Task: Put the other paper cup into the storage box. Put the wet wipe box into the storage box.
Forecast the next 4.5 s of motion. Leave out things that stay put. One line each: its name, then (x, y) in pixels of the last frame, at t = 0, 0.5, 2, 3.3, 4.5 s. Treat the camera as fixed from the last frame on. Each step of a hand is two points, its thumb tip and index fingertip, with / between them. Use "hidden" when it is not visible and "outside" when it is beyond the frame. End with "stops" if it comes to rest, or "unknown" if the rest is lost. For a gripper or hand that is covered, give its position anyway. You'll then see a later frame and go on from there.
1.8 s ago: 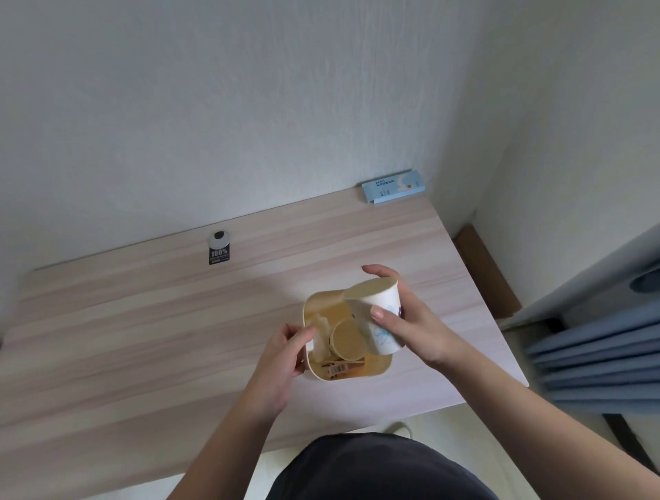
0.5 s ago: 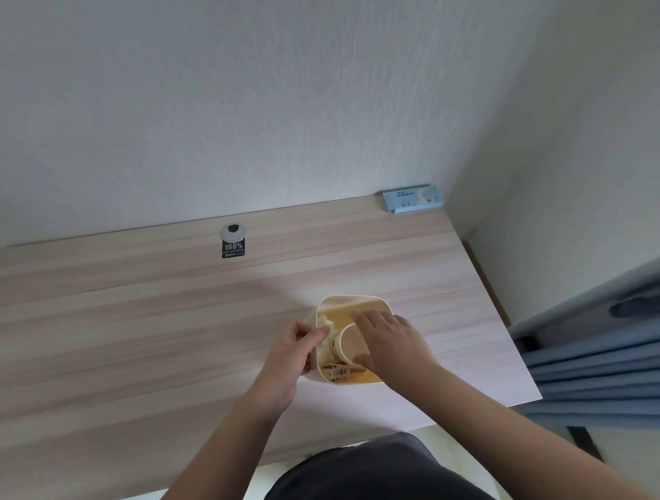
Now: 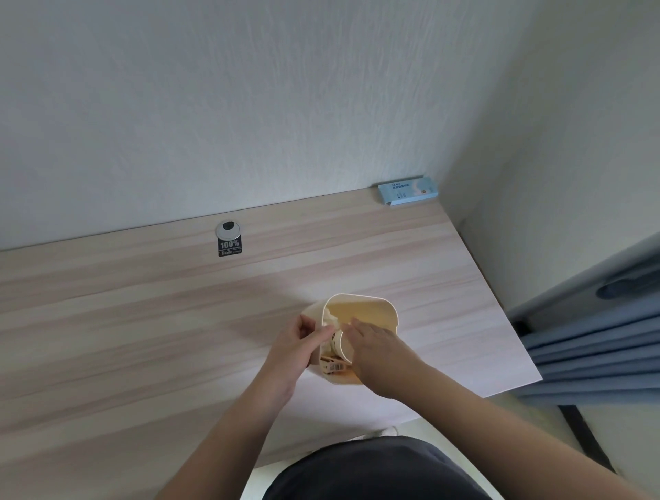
cream plastic storage box: (355, 335) (362, 323) (409, 216) (396, 220) (460, 266)
white paper cup: (346, 345) (365, 329) (413, 218) (400, 221) (464, 268)
light blue wet wipe box: (407, 190) (407, 190) (407, 190) (404, 197) (486, 224)
left hand: (334, 327)/(318, 334) (336, 314)/(322, 319) (386, 214)/(380, 222) (373, 218)/(369, 225) (438, 260)/(420, 272)
right hand: (355, 352)/(342, 317) (404, 307)/(397, 290) (436, 196)/(430, 186) (411, 208)/(412, 189) (485, 235)/(485, 217)

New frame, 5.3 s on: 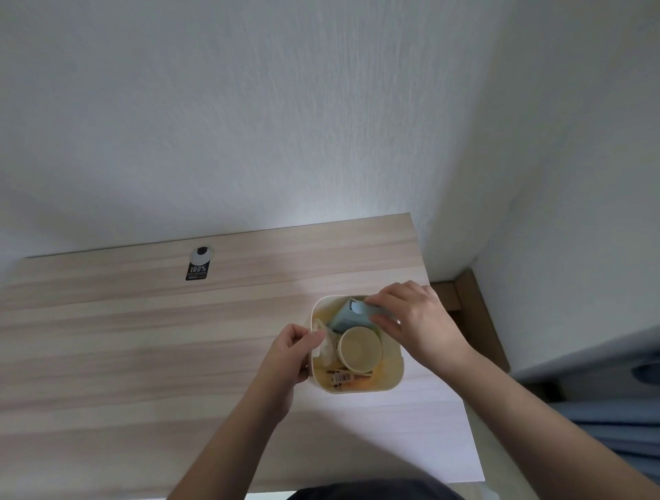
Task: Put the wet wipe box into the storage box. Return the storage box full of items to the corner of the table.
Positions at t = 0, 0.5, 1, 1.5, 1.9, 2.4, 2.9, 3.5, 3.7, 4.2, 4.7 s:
cream plastic storage box: (356, 344) (369, 356) (364, 371) (319, 392) (239, 471) outside outside outside outside outside outside
white paper cup: (360, 349) (374, 362) (374, 376) (332, 397) (255, 483) outside outside outside outside outside outside
light blue wet wipe box: (356, 314) (365, 328) (372, 345) (321, 368) (219, 455) outside outside outside outside outside outside
left hand: (324, 335)/(311, 344) (336, 354)/(323, 355) (330, 372)/(321, 368) (272, 399)/(274, 393) (196, 473)/(200, 466) outside outside outside outside outside outside
right hand: (375, 315)/(371, 303) (395, 325)/(377, 316) (397, 335)/(386, 319) (383, 405)/(373, 359) outside/(284, 429) outside outside outside outside outside outside

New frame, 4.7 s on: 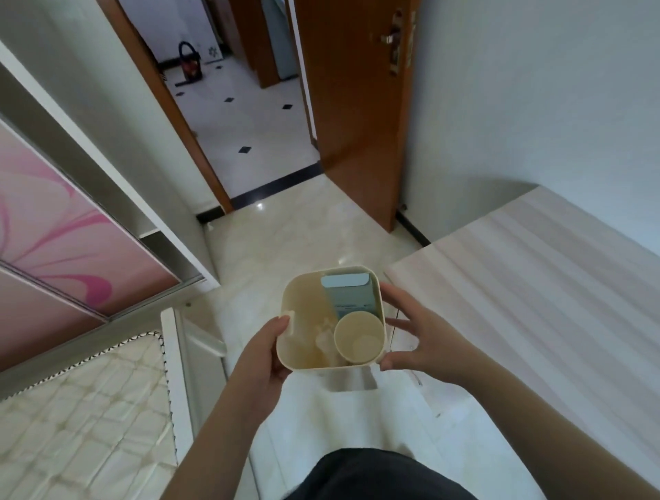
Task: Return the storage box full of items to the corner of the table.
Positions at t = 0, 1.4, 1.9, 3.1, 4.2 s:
cream plastic storage box: (332, 323) (320, 152) (365, 127) (505, 140) (561, 175)
white paper cup: (360, 337) (328, 158) (371, 134) (500, 149) (551, 179)
light blue wet wipe box: (349, 292) (333, 139) (379, 118) (526, 140) (580, 181)
left hand: (292, 324)/(305, 333) (299, 143)/(302, 155) (348, 117)/(352, 133) (507, 124)/(504, 141) (574, 161)/(562, 175)
right hand: (369, 361)/(370, 279) (331, 167)/(349, 141) (370, 140)/(392, 119) (488, 144)/(532, 146) (544, 175)/(570, 187)

